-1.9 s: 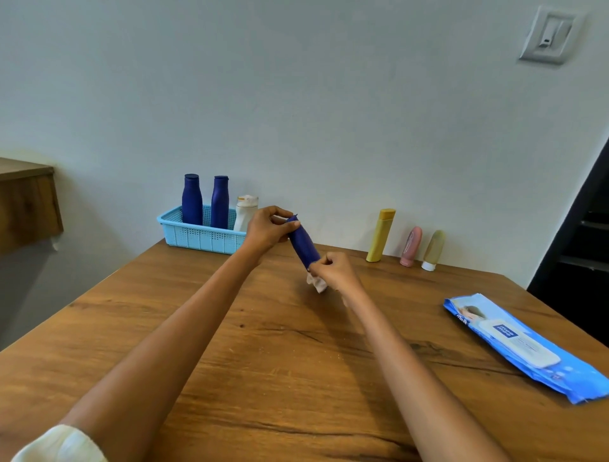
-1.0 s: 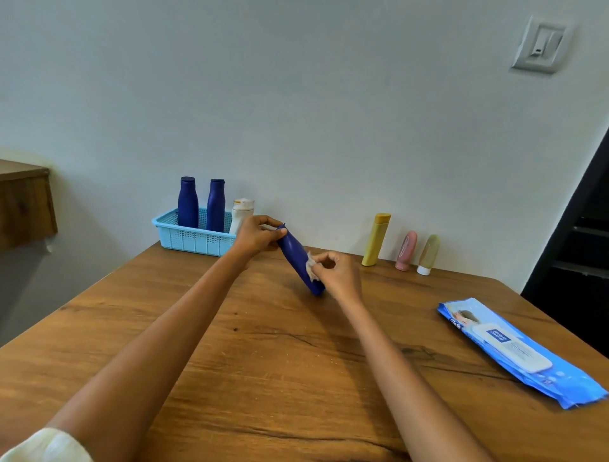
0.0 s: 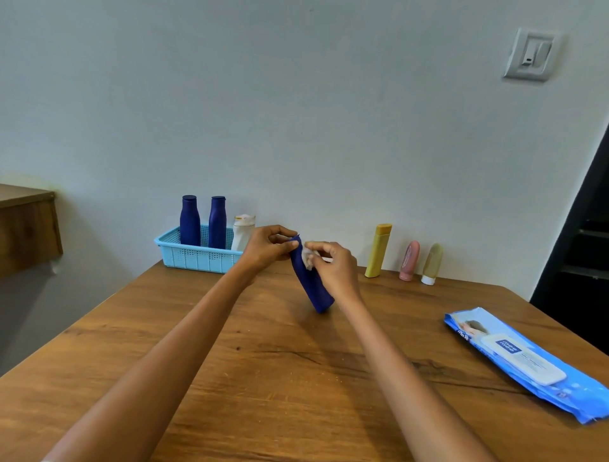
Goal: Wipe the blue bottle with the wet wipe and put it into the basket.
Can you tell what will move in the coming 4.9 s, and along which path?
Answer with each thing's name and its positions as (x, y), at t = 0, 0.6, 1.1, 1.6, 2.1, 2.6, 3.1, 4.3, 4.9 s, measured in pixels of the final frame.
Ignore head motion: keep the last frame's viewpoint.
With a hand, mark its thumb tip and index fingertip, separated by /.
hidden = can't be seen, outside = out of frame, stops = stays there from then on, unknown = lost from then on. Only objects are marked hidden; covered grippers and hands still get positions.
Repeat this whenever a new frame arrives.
crumpled white wet wipe: (308, 257) (332, 306) (315, 256) (328, 251) (320, 267) (319, 254) (314, 276) (318, 290) (298, 276)
left hand: (296, 242)/(297, 236) (296, 241)/(294, 234) (297, 243)/(299, 233) (304, 242)/(315, 228) (307, 248)/(315, 235) (306, 248)/(311, 236) (289, 249)/(296, 233) (287, 250)/(293, 235) (288, 248)/(291, 235)
right hand: (311, 251)/(307, 244) (323, 287)/(328, 293) (319, 246)/(316, 238) (326, 240)/(326, 235) (317, 252)/(314, 253) (317, 246)/(316, 247) (314, 269)/(313, 267) (314, 278)/(315, 280) (293, 267)/(294, 267)

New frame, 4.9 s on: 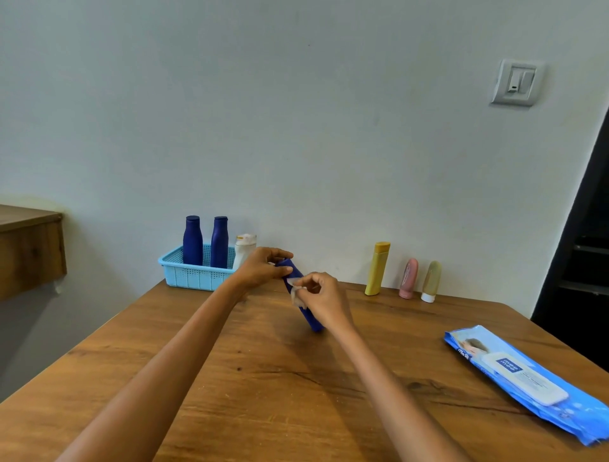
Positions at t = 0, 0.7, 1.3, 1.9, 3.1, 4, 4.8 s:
crumpled white wet wipe: (298, 295) (306, 293) (334, 300) (323, 302) (301, 265) (321, 304) (306, 276)
left hand: (289, 268)/(291, 254) (288, 260)/(281, 258) (281, 272)/(279, 261) (288, 267)/(294, 250) (299, 274)/(294, 263) (288, 269)/(282, 260) (301, 254)/(285, 259)
right hand: (293, 286)/(294, 286) (299, 291)/(299, 280) (330, 295)/(328, 289) (322, 297)/(317, 297) (301, 276)/(300, 255) (321, 304)/(319, 307) (300, 274)/(304, 265)

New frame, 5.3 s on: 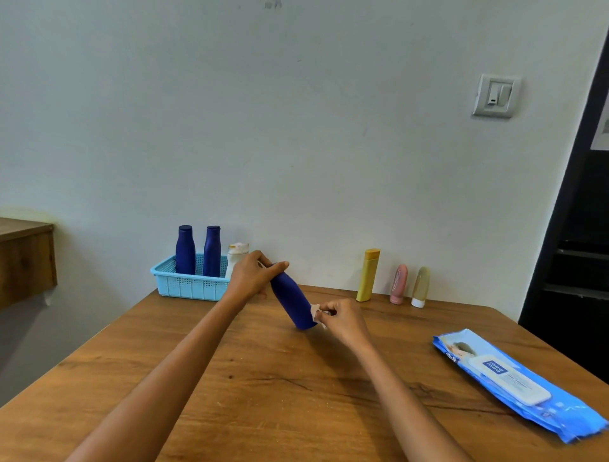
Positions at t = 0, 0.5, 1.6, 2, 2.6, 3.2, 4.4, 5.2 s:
dark blue bottle: (291, 298) (301, 306) (293, 304) (294, 303) (291, 302) (296, 305) (276, 287) (289, 284)
crumpled white wet wipe: (317, 313) (311, 267) (304, 286) (300, 275) (310, 310) (293, 290) (311, 300) (311, 311)
left hand: (285, 261)/(270, 266) (297, 270)/(305, 258) (291, 274)/(297, 246) (291, 273)/(293, 252) (278, 277)/(280, 260) (284, 277)/(283, 265) (260, 254)/(254, 248) (275, 252)/(267, 234)
right hand: (314, 313)/(313, 309) (313, 268)/(313, 260) (300, 283)/(294, 292) (301, 267)/(291, 274) (310, 312)/(305, 320) (296, 301)/(295, 281) (309, 301)/(308, 296) (311, 310)/(303, 306)

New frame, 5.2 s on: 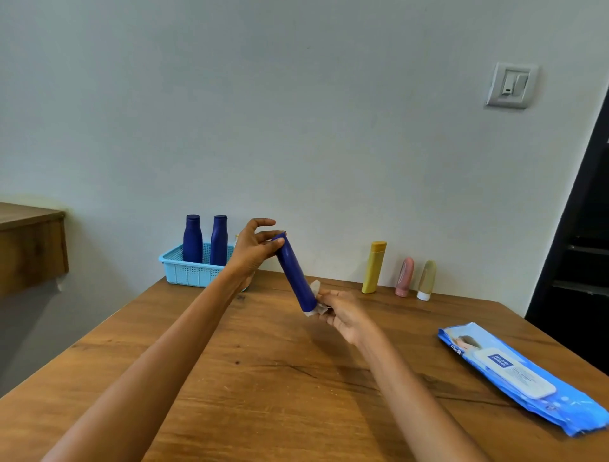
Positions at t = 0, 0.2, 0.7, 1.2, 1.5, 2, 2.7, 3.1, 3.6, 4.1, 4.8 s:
dark blue bottle: (295, 274) (300, 270) (309, 269) (306, 269) (306, 277) (321, 298) (322, 297) (324, 299) (320, 298) (296, 274) (183, 227)
crumpled white wet wipe: (317, 301) (321, 296) (323, 302) (316, 308) (325, 290) (325, 257) (331, 258) (341, 265) (329, 268) (319, 284) (222, 227)
left hand: (282, 241)/(274, 224) (291, 241)/(282, 225) (301, 240)/(289, 226) (298, 239)/(286, 227) (306, 247)/(291, 233) (327, 267)/(318, 240) (329, 272)/(317, 242) (321, 275)/(321, 258) (325, 262)/(320, 252) (296, 238)/(286, 221) (184, 196)/(174, 180)
right hand: (316, 300)/(309, 296) (318, 302)/(317, 295) (326, 296)/(323, 294) (315, 293)/(318, 297) (316, 281)/(317, 284) (332, 250)/(331, 239) (332, 259)/(334, 244) (342, 261)/(346, 257) (324, 263)/(320, 262) (317, 276)/(312, 284) (220, 221)/(220, 221)

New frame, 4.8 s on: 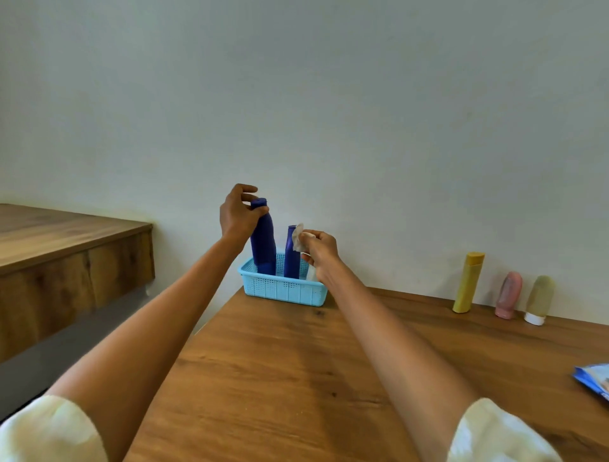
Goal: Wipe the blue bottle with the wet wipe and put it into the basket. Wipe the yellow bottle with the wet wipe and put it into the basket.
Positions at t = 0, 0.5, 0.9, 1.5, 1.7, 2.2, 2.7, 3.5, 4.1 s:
dark blue bottle: (263, 239) (253, 257) stops
crumpled white wet wipe: (301, 238) (290, 248) (297, 250) (433, 246) (478, 240) (504, 252) (450, 278) (426, 288) (410, 249)
yellow bottle: (468, 282) (468, 282) (468, 282) (468, 282) (468, 282) (467, 282) (417, 305) (408, 315) (417, 297)
left hand: (264, 207)/(254, 192) (258, 233)/(250, 224) (258, 221)/(255, 223) (387, 244)/(384, 237) (455, 263)/(435, 249) (464, 255)/(458, 253) (409, 265)/(402, 261) (418, 294)/(420, 278) (414, 260)/(416, 258)
right hand: (299, 233)/(298, 233) (290, 244)/(291, 242) (299, 246)/(298, 245) (433, 241)/(437, 231) (482, 241)/(483, 230) (511, 249)/(512, 241) (456, 268)/(459, 262) (420, 277)/(419, 276) (414, 247)/(410, 237)

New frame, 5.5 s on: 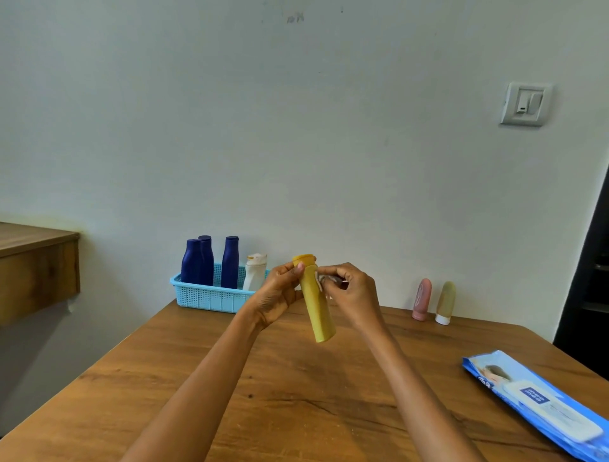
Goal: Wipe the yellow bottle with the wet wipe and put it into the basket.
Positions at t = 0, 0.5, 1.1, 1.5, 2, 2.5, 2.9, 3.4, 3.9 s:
crumpled white wet wipe: (328, 284) (326, 282) (325, 280) (317, 291) (318, 302) (320, 302) (330, 277) (317, 265) (329, 269)
yellow bottle: (315, 299) (309, 287) (309, 287) (295, 283) (292, 281) (293, 281) (317, 297) (320, 303) (321, 304)
left hand: (310, 267)/(318, 263) (298, 257)/(308, 251) (298, 256)/(306, 250) (285, 253)/(294, 248) (283, 252)/(290, 246) (284, 252)/(292, 246) (311, 267)/(322, 257) (316, 269)/(322, 264) (325, 272)/(330, 264)
right hand: (321, 277)/(317, 269) (318, 275)/(315, 270) (318, 274)/(317, 263) (309, 286)/(323, 280) (310, 293)/(319, 286) (312, 290)/(320, 284) (325, 268)/(331, 264) (313, 259)/(322, 255) (327, 263)/(330, 261)

